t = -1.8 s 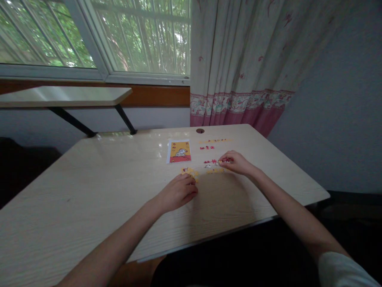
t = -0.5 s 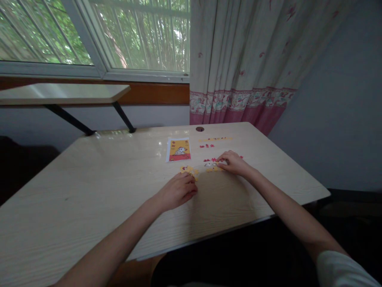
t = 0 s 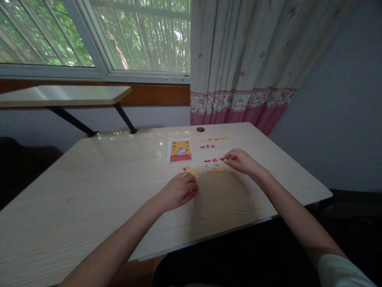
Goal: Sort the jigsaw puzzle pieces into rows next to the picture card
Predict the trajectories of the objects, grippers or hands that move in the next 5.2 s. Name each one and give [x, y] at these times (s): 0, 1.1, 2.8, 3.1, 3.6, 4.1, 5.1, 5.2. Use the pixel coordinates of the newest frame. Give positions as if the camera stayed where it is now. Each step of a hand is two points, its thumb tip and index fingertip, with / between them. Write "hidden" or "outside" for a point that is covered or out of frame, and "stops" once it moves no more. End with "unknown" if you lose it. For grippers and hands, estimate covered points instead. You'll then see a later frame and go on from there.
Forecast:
white puzzle piece with black lines: [223, 160] [238, 163] [234, 161] [224, 161] [225, 163] stops
left hand: [196, 192]/[197, 193] [188, 182]/[189, 183] unknown
right hand: [226, 161]/[224, 160] [240, 171]/[241, 169] [236, 165]/[236, 164] [227, 162]/[226, 161] [227, 163]/[226, 163] [225, 164]/[226, 164] [189, 171]/[188, 167] [190, 171]/[189, 167]

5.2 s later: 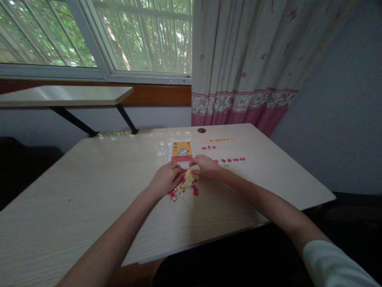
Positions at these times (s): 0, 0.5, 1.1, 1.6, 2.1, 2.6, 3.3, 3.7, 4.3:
yellow puzzle piece: [190, 169] [192, 170] [192, 172] [206, 156] [211, 152] [214, 153] [240, 169] [240, 170] hidden
left hand: [184, 174]/[183, 176] [190, 174]/[190, 178] [189, 174]/[189, 178] [178, 169]/[179, 171] [177, 170]/[179, 172] [176, 170]/[177, 172] [177, 171]/[177, 173] [179, 172]/[183, 169] [178, 172]/[180, 168]
right hand: [191, 172]/[191, 168] [194, 169]/[195, 170] [195, 175]/[195, 170] [209, 158]/[207, 154] [213, 155]/[213, 151] [218, 156]/[217, 152] [243, 172]/[241, 169] [242, 172]/[240, 168] [216, 169]/[213, 168]

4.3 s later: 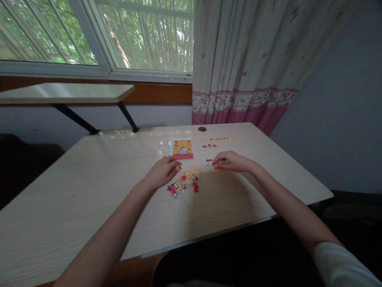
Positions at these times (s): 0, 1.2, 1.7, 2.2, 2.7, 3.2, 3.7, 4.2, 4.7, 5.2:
yellow puzzle piece with red mark: [180, 167] [189, 170] [195, 159] [208, 151] [222, 137] [237, 138] stops
left hand: [178, 169]/[181, 166] [188, 172]/[186, 172] [186, 168]/[185, 165] [178, 169]/[178, 170] [176, 170]/[176, 172] [175, 173]/[176, 174] [178, 172]/[178, 173] [187, 175]/[188, 173] [187, 174]/[189, 173] [191, 173]/[189, 172]
right hand: [216, 167]/[213, 166] [192, 174]/[190, 169] [199, 164]/[197, 160] [211, 152]/[209, 147] [224, 139]/[222, 136] [238, 139]/[238, 137] [235, 140]/[235, 136] [195, 171]/[193, 167] [197, 173]/[195, 171] [194, 175]/[194, 174]

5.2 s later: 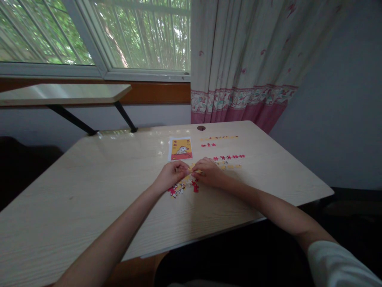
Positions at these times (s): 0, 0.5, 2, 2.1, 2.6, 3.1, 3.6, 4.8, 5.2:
yellow puzzle piece: [192, 170] [192, 168] [213, 153] [218, 151] [247, 164] [246, 165] hidden hidden hidden
white puzzle piece with black marks: hidden hidden hidden [176, 185] [175, 183] [177, 181] [188, 169] [208, 157] [223, 150]
left hand: [190, 172]/[188, 172] [190, 170]/[188, 172] [173, 171]/[173, 174] [174, 174]/[173, 177] [176, 187]/[173, 184] [178, 184]/[174, 184] [189, 169]/[185, 171] [182, 172]/[182, 172] [172, 181]/[170, 184]
right hand: [193, 174]/[194, 174] [196, 170]/[197, 172] [216, 156]/[216, 150] [221, 155]/[220, 150] [249, 165]/[247, 162] [250, 167]/[247, 163] [215, 164]/[214, 160] [211, 160]/[210, 154] [226, 154]/[226, 148]

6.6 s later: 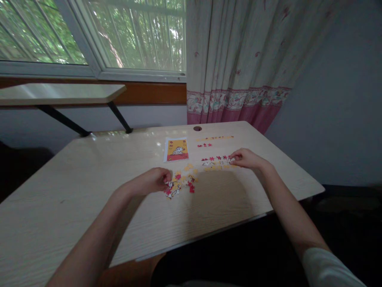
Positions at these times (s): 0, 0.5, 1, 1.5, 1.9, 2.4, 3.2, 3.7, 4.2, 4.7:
white puzzle piece with black stripe: [170, 183] [171, 183] [191, 177] [193, 178] [215, 150] [214, 152] [235, 159] [234, 161] stops
red puzzle piece: [164, 189] [164, 189] [164, 189] [164, 189] [164, 189] [164, 189] [165, 188] [166, 188] [172, 173] [184, 169]
left hand: [167, 188]/[166, 186] [170, 189]/[166, 187] [190, 179]/[187, 176] [192, 180]/[187, 173] [173, 178]/[169, 179] [163, 188]/[159, 184] [164, 192]/[161, 188] [162, 190]/[163, 189] [171, 177]/[166, 177] [182, 169]/[178, 166]
right hand: [231, 163]/[230, 160] [228, 159]/[226, 159] [197, 181]/[195, 173] [198, 181]/[196, 177] [217, 155]/[215, 149] [215, 157]/[215, 151] [236, 161]/[236, 160] [237, 161]/[235, 160] [211, 167]/[209, 168] [186, 174]/[187, 166]

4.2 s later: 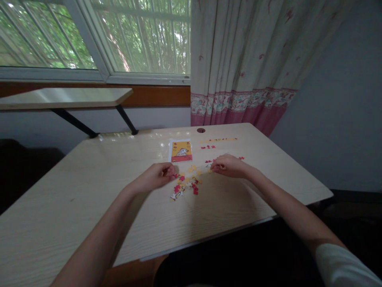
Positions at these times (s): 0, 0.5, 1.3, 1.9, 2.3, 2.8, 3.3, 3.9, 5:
red puzzle piece: [176, 175] [188, 170] [210, 151] [212, 150] [222, 140] [218, 146] [218, 146] [218, 147] hidden
red puzzle piece: [177, 189] [177, 189] [177, 189] [177, 187] [177, 187] [179, 185] [183, 174] [190, 170] [211, 149]
left hand: [176, 178]/[171, 178] [186, 171]/[183, 168] [177, 187]/[170, 187] [176, 193]/[174, 190] [177, 193]/[175, 190] [182, 189]/[176, 188] [188, 172]/[187, 170] [188, 171]/[185, 171] [176, 172]/[178, 172]
right hand: [215, 169]/[213, 170] [190, 176]/[190, 168] [211, 156]/[211, 150] [213, 156]/[212, 149] [223, 143]/[222, 139] [220, 147]/[220, 146] [218, 146]/[216, 143] [194, 174]/[193, 168] [214, 152]/[212, 148]

